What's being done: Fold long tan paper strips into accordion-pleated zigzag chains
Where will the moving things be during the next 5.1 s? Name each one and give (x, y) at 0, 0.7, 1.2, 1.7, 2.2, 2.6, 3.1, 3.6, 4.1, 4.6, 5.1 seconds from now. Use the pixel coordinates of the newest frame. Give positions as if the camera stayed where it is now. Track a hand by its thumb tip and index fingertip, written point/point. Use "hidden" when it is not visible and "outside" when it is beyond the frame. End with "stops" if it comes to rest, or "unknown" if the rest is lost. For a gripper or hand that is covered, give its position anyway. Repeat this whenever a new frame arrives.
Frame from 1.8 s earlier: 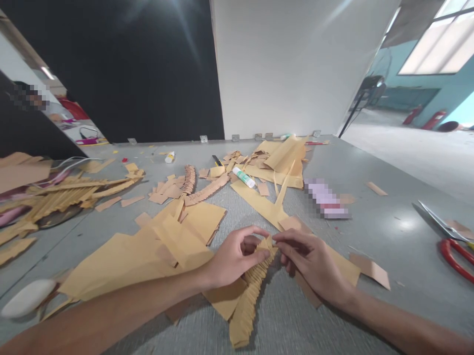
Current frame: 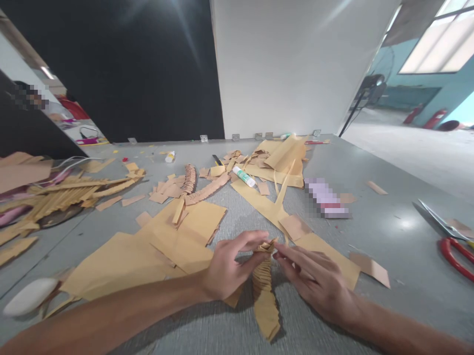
accordion-pleated tan paper strip: (263, 286) (264, 287) (266, 281) (268, 291) (270, 297) (268, 292) (268, 293) (264, 308) (262, 308) (261, 311) (251, 299)
left hand: (267, 256)/(268, 237) (265, 255)/(271, 243) (261, 245)/(268, 246) (262, 258)/(272, 257) (261, 268)/(273, 264) (258, 267)/(270, 267) (259, 269)/(273, 266) (271, 280)/(274, 260) (274, 279)/(273, 259) (274, 283)/(277, 266) (277, 259)/(272, 248)
right hand: (284, 263)/(274, 248) (283, 264)/(273, 248) (279, 258)/(266, 236) (280, 265)/(267, 249) (277, 270)/(263, 258) (290, 269)/(282, 258) (289, 269)/(278, 266) (278, 265)/(276, 271) (275, 271)/(271, 271) (275, 271)/(274, 275) (278, 246)/(273, 251)

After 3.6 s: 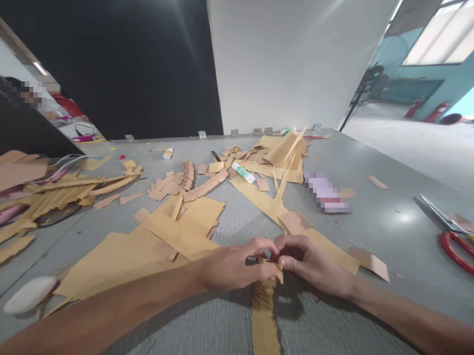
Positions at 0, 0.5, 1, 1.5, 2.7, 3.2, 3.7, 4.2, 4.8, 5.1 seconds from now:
accordion-pleated tan paper strip: (263, 304) (262, 303) (260, 306) (251, 295) (251, 269) (269, 215) (257, 209) (247, 210) stops
long flat tan paper strip: (189, 243) (189, 243) (189, 243) (189, 243) (189, 243) (189, 243) (189, 243) (193, 292) (280, 304) (274, 297)
small brown paper square: (295, 222) (295, 222) (295, 222) (295, 222) (295, 222) (295, 222) (295, 222) (295, 223) (280, 242) (275, 242)
left hand: (270, 275)/(273, 255) (273, 274)/(272, 254) (273, 278)/(276, 262) (276, 255)/(272, 244) (275, 259)/(274, 242) (255, 228)/(260, 210) (243, 236)/(239, 229) (243, 250)/(233, 249) (276, 242)/(283, 244) (278, 245)/(286, 249)
right hand: (277, 261)/(276, 267) (275, 267)/(270, 266) (275, 266)/(273, 270) (277, 242)/(272, 247) (277, 235)/(285, 252) (292, 219)/(288, 235) (279, 294)/(289, 310) (296, 223)/(304, 221) (277, 238)/(280, 236) (280, 232)/(281, 233)

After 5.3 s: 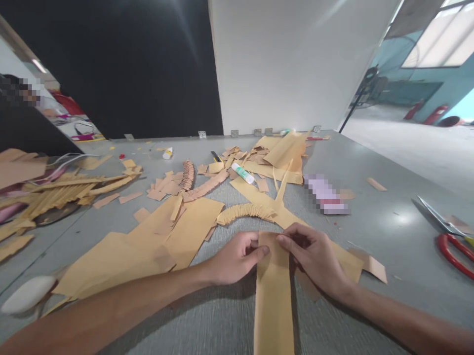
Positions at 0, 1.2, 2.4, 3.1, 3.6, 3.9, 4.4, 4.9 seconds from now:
long flat tan paper strip: (273, 300) (270, 302) (262, 304) (261, 305) (258, 313) (256, 311) (252, 311) (249, 309)
small brown paper square: (273, 248) (273, 251) (284, 245) (285, 244) (287, 242) (284, 243) (279, 242) (278, 243)
left hand: (278, 249)/(286, 253) (273, 245)/(282, 260) (282, 267)/(285, 272) (293, 285)/(299, 295) unknown
right hand: (278, 236)/(283, 247) (278, 239)/(275, 248) (285, 230)/(284, 241) (288, 231)/(286, 242) (288, 235)/(286, 246) (283, 239)/(285, 250) (282, 241)/(284, 255) (280, 241)/(281, 253)

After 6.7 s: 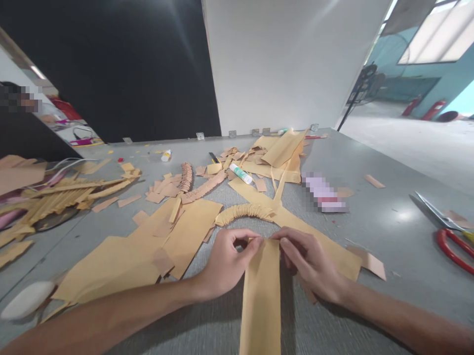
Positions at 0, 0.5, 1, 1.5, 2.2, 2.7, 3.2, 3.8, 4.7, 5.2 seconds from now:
long flat tan paper strip: (261, 301) (266, 299) (269, 300) (288, 301) (282, 298) (284, 298) (280, 299) (282, 297) (283, 297) (283, 292)
small brown paper square: hidden hidden hidden (273, 256) (272, 248) (273, 245) (273, 246) (275, 245) (274, 245) (267, 233)
left hand: (264, 239)/(270, 244) (264, 238)/(267, 246) (265, 235)/(273, 249) (271, 243)/(266, 239) (270, 242)/(265, 254) (276, 255)/(276, 256) (277, 261)/(276, 257) (277, 265)/(275, 254) (274, 250)/(276, 257) (267, 240)/(273, 243)
right hand: (278, 241)/(269, 246) (274, 241)/(272, 249) (273, 254)/(268, 255) (277, 243)/(277, 264) (275, 238)/(278, 253) (274, 237)/(282, 251) (277, 234)/(284, 252) (279, 232)/(284, 250) (277, 233)/(280, 250) (274, 237)/(269, 239)

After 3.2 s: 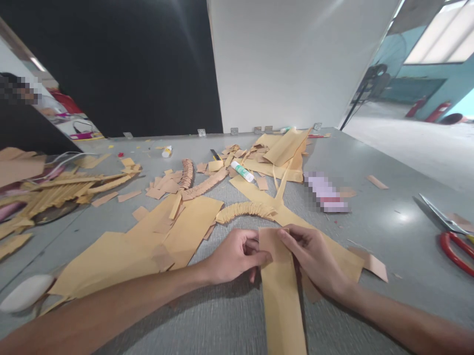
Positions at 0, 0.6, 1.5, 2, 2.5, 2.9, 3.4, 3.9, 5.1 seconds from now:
long flat tan paper strip: (281, 298) (282, 296) (283, 297) (283, 291) (278, 284) (274, 280) (271, 282) (273, 283) (268, 300)
small brown paper square: (274, 245) (276, 244) (275, 244) (268, 231) (278, 223) (295, 211) (268, 200) stops
left hand: (278, 260)/(277, 256) (278, 264)/(276, 253) (275, 249)/(277, 256) (269, 238)/(274, 242) (271, 242)/(271, 241) (268, 239)/(268, 235) (267, 238)/(275, 233) (266, 233)/(269, 247) (275, 262)/(258, 276)
right hand: (279, 232)/(285, 251) (281, 231)/(285, 249) (278, 232)/(281, 249) (276, 236)/(270, 238) (283, 226)/(280, 227) (294, 216)/(299, 204) (273, 235)/(281, 251) (273, 235)/(283, 251) (274, 240)/(272, 248)

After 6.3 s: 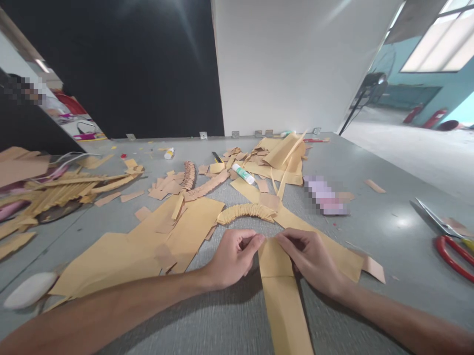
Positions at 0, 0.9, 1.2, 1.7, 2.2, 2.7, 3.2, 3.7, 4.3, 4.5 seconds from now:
long flat tan paper strip: (283, 299) (280, 282) (277, 296) (282, 297) (280, 294) (268, 294) (271, 291) stops
small brown paper square: (270, 201) (270, 201) (270, 201) (270, 201) (270, 201) (270, 201) (280, 211) (265, 235) stops
long flat tan paper strip: (294, 222) (294, 222) (294, 222) (294, 222) (294, 222) (294, 222) (296, 223) (322, 240) stops
left hand: (265, 237)/(251, 259) (264, 231)/(259, 245) (273, 248)/(267, 262) (268, 237)/(264, 263) (263, 231)/(258, 253) (264, 235)/(261, 246) (264, 233)/(261, 228) (263, 230)/(259, 221) (264, 231)/(261, 221) (268, 236)/(267, 233)
right hand: (276, 237)/(275, 252) (273, 239)/(278, 252) (275, 239)/(273, 245) (275, 239)/(268, 247) (278, 232)/(278, 240) (293, 226)/(285, 214) (288, 227)/(278, 223) (289, 256)/(269, 245) (274, 235)/(275, 242) (275, 234)/(280, 242)

